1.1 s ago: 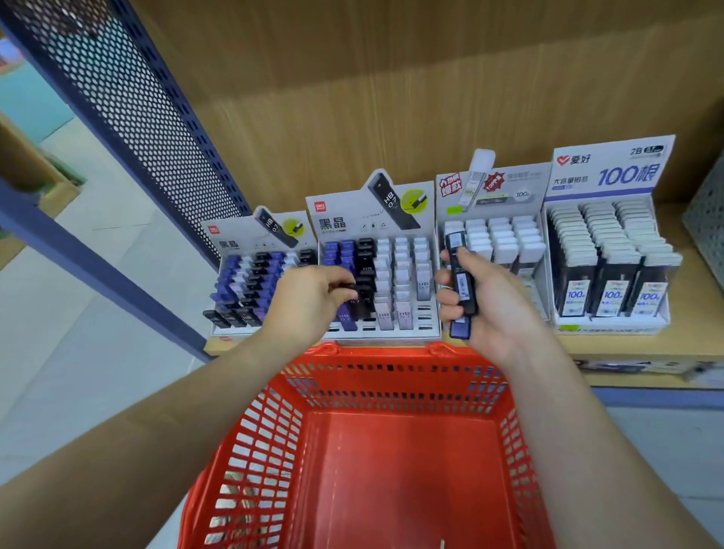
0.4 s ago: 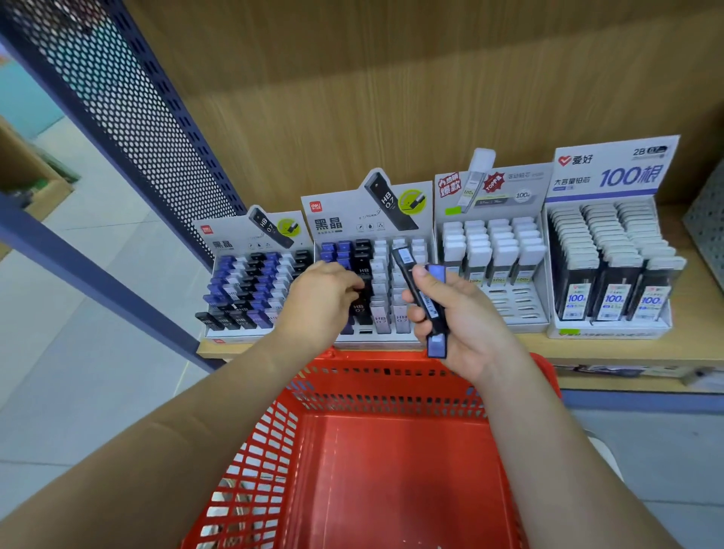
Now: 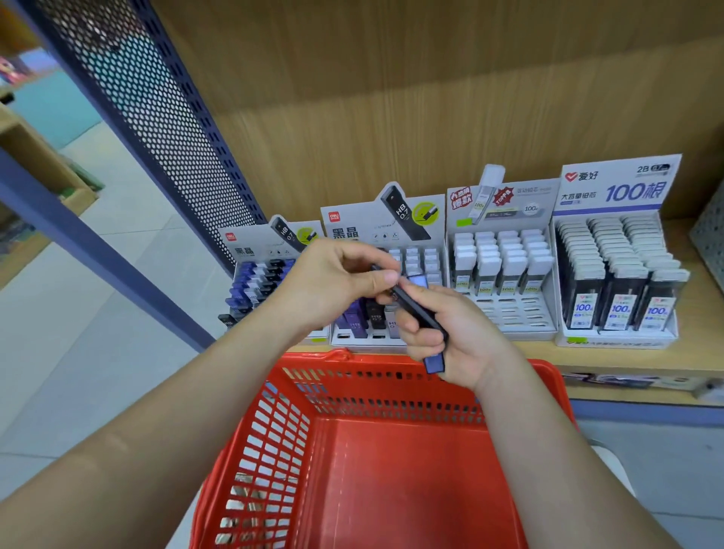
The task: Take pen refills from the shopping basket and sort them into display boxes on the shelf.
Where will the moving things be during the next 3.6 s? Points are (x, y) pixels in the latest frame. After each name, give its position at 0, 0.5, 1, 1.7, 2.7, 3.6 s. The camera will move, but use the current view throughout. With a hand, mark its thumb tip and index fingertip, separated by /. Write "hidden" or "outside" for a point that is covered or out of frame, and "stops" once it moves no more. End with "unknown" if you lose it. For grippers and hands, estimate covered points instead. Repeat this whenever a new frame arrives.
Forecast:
black refill case: (412, 307) (363, 294) (355, 318) (376, 319) (368, 323) (368, 323)
purple refill case: (428, 328) (416, 331) (462, 320) (444, 299) (335, 292) (334, 321)
left hand: (393, 278)/(396, 268) (339, 281)/(345, 261) (352, 302)/(364, 289) (369, 307)/(376, 299) (308, 280)/(306, 269) (323, 315)/(340, 305)
right hand: (398, 280)/(381, 299) (379, 294)/(370, 311) (452, 280)/(426, 285) (458, 267)/(432, 277) (368, 296)/(359, 318) (437, 344)/(434, 314)

